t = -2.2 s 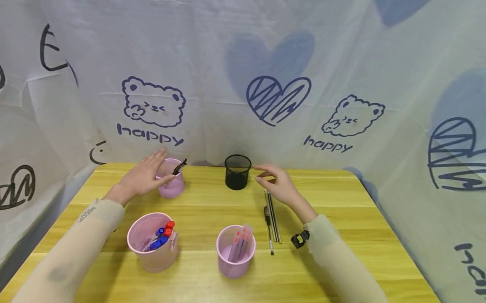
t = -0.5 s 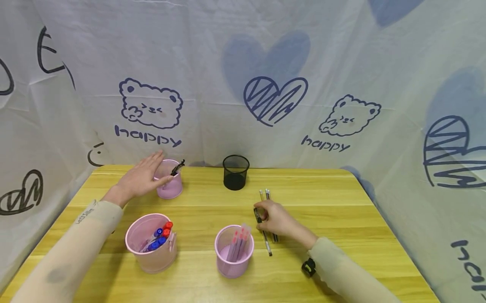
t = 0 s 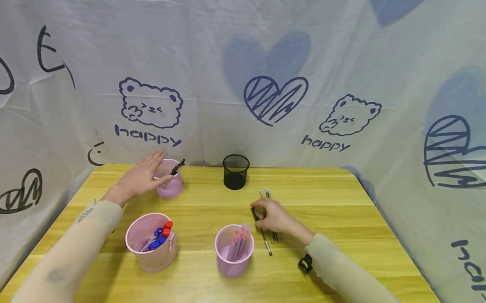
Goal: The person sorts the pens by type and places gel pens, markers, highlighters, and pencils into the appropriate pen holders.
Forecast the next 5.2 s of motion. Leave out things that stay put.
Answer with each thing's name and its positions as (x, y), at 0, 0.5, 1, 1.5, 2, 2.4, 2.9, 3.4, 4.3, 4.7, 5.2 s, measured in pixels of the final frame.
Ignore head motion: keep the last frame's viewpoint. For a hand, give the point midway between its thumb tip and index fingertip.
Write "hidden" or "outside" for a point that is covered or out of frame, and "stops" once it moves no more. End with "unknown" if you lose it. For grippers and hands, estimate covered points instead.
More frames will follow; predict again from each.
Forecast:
black gel pen: (262, 231) (261, 226) (257, 208) (249, 187) (233, 169) (213, 158) (193, 153) (183, 157) (174, 171) stops
right hand: (252, 211) (254, 205) (256, 188) (250, 169) (236, 153) (220, 146) (202, 141) (191, 144) (178, 159) (178, 165) (185, 159)

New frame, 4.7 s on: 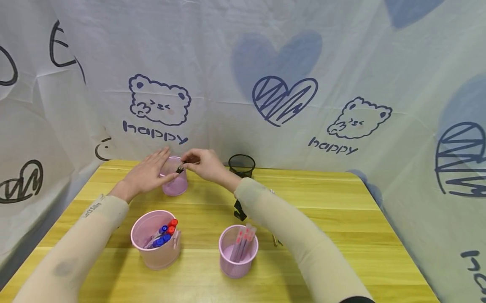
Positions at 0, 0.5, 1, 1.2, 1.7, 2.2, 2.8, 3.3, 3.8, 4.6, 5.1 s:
yellow pencil: (275, 242) (275, 242) (275, 242) (275, 242) (275, 242) (275, 242) (275, 242) (275, 242) (284, 220) (276, 217) (280, 215)
right hand: (184, 163) (192, 157) (221, 145) (236, 146) (267, 156) (280, 169) (274, 181) (264, 191) (260, 196) (258, 198) (262, 193)

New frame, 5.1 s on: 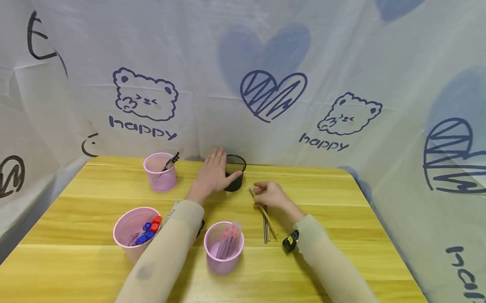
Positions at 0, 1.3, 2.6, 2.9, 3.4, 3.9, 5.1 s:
yellow pencil: (264, 212) (267, 151) (242, 167) stops
yellow pencil: (269, 229) (269, 229) (269, 229) (269, 229) (269, 229) (269, 229) (269, 216)
right hand: (252, 190) (277, 136) (249, 155) (250, 157) (264, 158) (264, 180) (264, 191)

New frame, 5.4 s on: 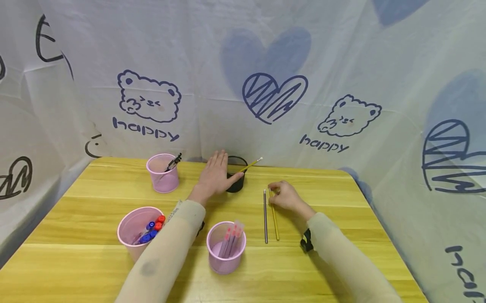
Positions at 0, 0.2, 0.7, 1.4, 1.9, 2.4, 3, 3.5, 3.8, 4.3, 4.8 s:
yellow pencil: (274, 215) (276, 213) (278, 212) (279, 181) (273, 157) (263, 150) (250, 164) stops
right hand: (266, 191) (267, 190) (270, 185) (281, 161) (285, 141) (278, 137) (261, 149) (255, 154) (255, 154) (265, 154) (265, 176)

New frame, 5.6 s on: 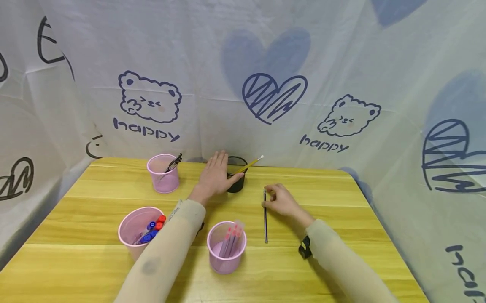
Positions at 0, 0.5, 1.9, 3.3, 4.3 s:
dark striped pencil: (266, 215) (267, 216) (274, 206) (266, 157) (252, 164)
right hand: (261, 193) (260, 194) (267, 178) (281, 145) (265, 153)

